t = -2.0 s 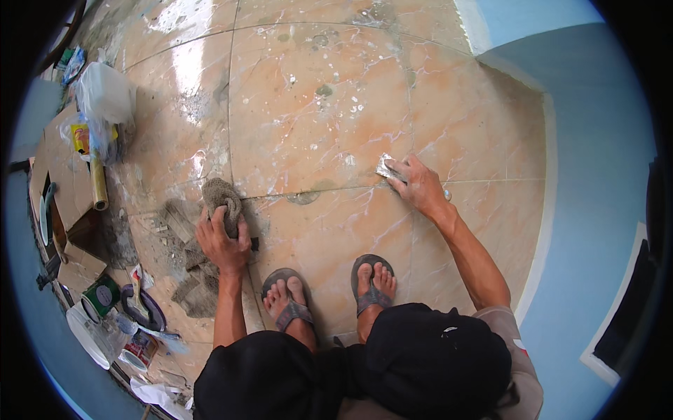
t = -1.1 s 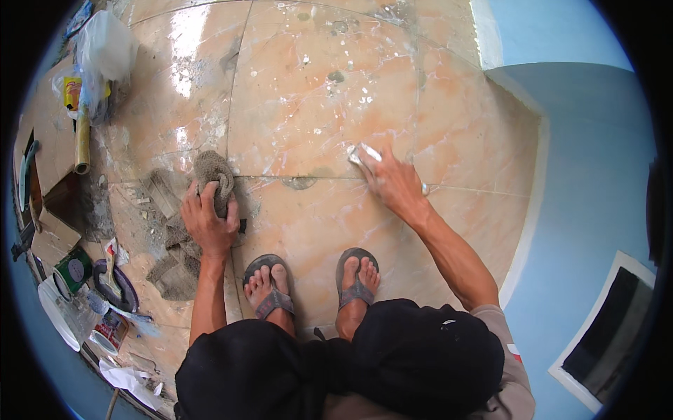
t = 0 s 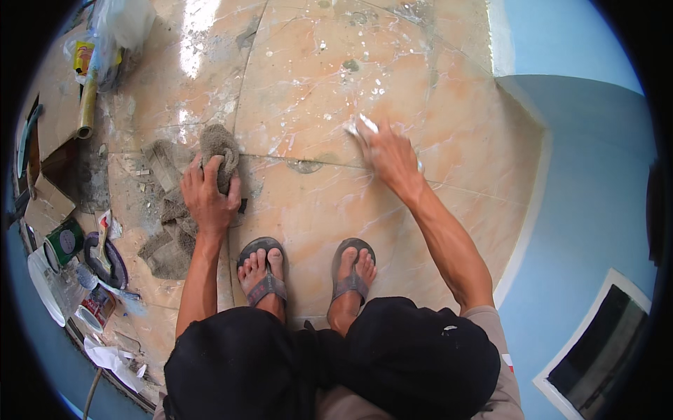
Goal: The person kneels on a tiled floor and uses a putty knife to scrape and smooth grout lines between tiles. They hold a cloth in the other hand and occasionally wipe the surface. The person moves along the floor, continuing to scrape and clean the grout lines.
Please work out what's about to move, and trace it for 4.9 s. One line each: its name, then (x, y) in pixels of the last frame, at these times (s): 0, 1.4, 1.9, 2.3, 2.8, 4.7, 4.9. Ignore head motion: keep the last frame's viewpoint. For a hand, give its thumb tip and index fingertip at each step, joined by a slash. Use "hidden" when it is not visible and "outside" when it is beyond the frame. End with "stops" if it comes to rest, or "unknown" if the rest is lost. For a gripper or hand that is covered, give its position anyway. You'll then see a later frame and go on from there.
metal putty knife: (369, 132) (362, 126) (360, 147) (357, 157) (349, 156) (344, 144) (353, 160)
right hand: (368, 142)/(365, 128) (360, 132)/(355, 118) (354, 160)/(345, 142) (357, 169)/(349, 151) (344, 168)/(336, 149) (338, 156)/(335, 136) (348, 168)/(344, 148)

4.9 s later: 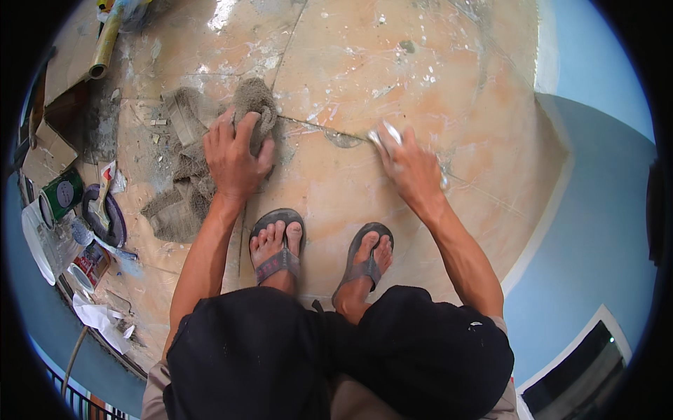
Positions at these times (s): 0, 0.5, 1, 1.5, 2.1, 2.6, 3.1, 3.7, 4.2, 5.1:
metal putty knife: (391, 142) (376, 134) (410, 147) (392, 131) (383, 125) (400, 134) (394, 92) (398, 110) (386, 57) (436, 132)
right hand: (385, 149)/(383, 128) (379, 143)/(368, 120) (399, 150)/(398, 132) (381, 132)/(384, 114) (372, 126)/(378, 115) (389, 135)/(396, 125) (388, 95)/(394, 87) (393, 105)/(397, 101) (376, 57)/(384, 57) (431, 130)/(434, 115)

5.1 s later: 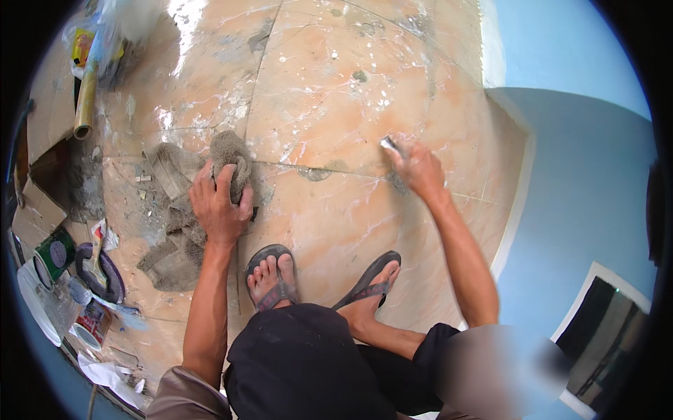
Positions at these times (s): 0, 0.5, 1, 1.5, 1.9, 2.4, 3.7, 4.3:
metal putty knife: (395, 150) (390, 127) (389, 144) (389, 116) (381, 112) (373, 120) (361, 120) (358, 126)
right hand: (390, 149)/(391, 135) (384, 124)/(392, 121) (381, 135)/(388, 129) (381, 116)/(391, 110) (375, 112)/(383, 106) (366, 125)/(376, 119) (350, 122)/(362, 120) (349, 125)/(361, 123)

